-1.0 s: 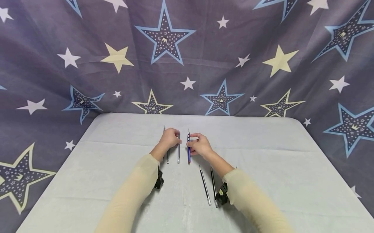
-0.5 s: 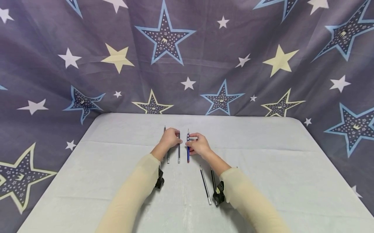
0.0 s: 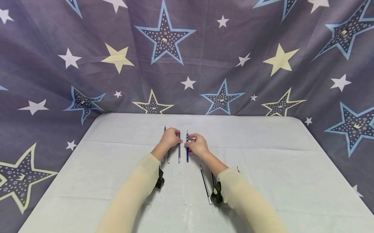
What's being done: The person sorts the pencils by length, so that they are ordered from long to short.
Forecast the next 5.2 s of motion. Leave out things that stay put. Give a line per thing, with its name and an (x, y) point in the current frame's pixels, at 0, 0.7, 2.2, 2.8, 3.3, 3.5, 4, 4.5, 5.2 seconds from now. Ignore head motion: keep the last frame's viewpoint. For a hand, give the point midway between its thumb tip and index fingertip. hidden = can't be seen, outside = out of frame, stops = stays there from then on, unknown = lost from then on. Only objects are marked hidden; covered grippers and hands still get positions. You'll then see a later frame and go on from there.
left hand: (177, 136) (177, 136) (178, 135) (181, 133) (183, 137) (183, 140) (187, 151) (190, 163) (199, 170)
right hand: (183, 140) (182, 141) (183, 140) (187, 140) (194, 144) (197, 147) (206, 158) (209, 167) (207, 173)

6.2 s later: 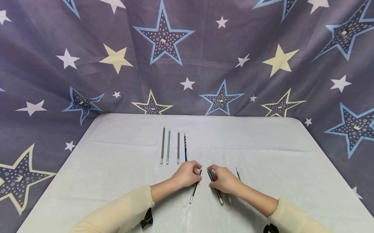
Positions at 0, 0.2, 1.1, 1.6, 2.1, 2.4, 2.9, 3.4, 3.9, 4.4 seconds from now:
dark striped pencil with silver end: (195, 186) (195, 185) (192, 180) (192, 178) (192, 176) (191, 173) (194, 164) (194, 158) (194, 152) (193, 146)
black striped pencil with silver end: (215, 187) (216, 186) (213, 180) (213, 177) (213, 177) (212, 175) stops
left hand: (197, 172) (197, 173) (190, 166) (189, 164) (188, 162) (188, 159) (191, 150) (191, 145) (191, 140) (189, 136)
right hand: (204, 177) (205, 177) (204, 169) (205, 167) (205, 167) (205, 166) stops

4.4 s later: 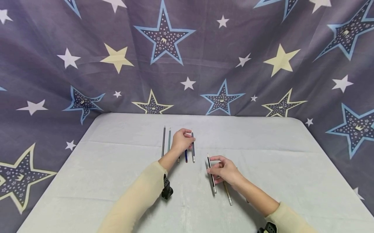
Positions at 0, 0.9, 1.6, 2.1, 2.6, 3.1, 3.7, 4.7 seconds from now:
black striped pencil with silver end: (212, 174) (214, 175) (213, 171) (214, 163) (213, 154) (209, 149) (204, 148) (202, 148)
right hand: (204, 164) (206, 165) (206, 162) (208, 154) (208, 146) (204, 142) (199, 140) (196, 140)

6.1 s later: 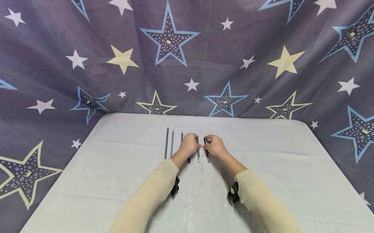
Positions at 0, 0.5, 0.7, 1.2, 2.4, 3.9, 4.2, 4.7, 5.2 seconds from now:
left hand: (196, 141) (196, 141) (195, 140) (197, 140) (204, 154) (222, 176) stops
right hand: (200, 141) (201, 141) (200, 141) (203, 140) (219, 151) (235, 176) stops

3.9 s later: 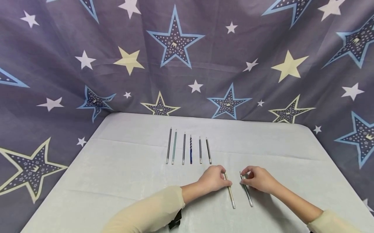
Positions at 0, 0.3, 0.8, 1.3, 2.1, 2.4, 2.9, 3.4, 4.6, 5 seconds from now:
yellow pencil: (230, 190) (229, 190) (225, 188) (224, 188) (224, 188) (224, 188) (224, 187) (220, 180) (216, 177) (216, 176)
green striped pencil: (246, 189) (248, 188) (248, 188) (247, 186) (252, 183) (255, 184) (252, 183) (246, 179) (233, 177) (232, 177)
left hand: (224, 177) (224, 178) (222, 177) (223, 179) (223, 178) (223, 178) (223, 177) (219, 170) (213, 166) (213, 166)
right hand: (237, 178) (237, 179) (237, 179) (237, 178) (241, 178) (243, 177) (242, 175) (236, 171) (227, 168) (225, 168)

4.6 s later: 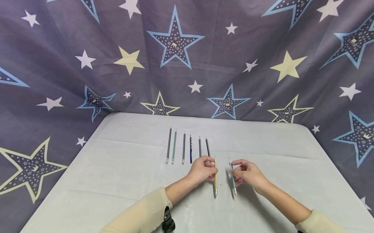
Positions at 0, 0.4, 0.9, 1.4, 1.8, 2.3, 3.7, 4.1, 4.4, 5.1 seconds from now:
yellow pencil: (216, 177) (216, 176) (217, 169) (217, 160) (217, 154) (215, 151) stops
green striped pencil: (233, 177) (232, 176) (231, 175) (233, 175) (232, 173) (230, 174) (230, 176) (231, 174) (232, 172) (235, 164)
left hand: (213, 166) (213, 165) (214, 160) (214, 151) (213, 146) (212, 143) (213, 141) (213, 144) stops
right hand: (226, 167) (225, 167) (225, 165) (226, 165) (226, 164) (224, 165) (224, 166) (225, 165) (226, 163) (229, 155)

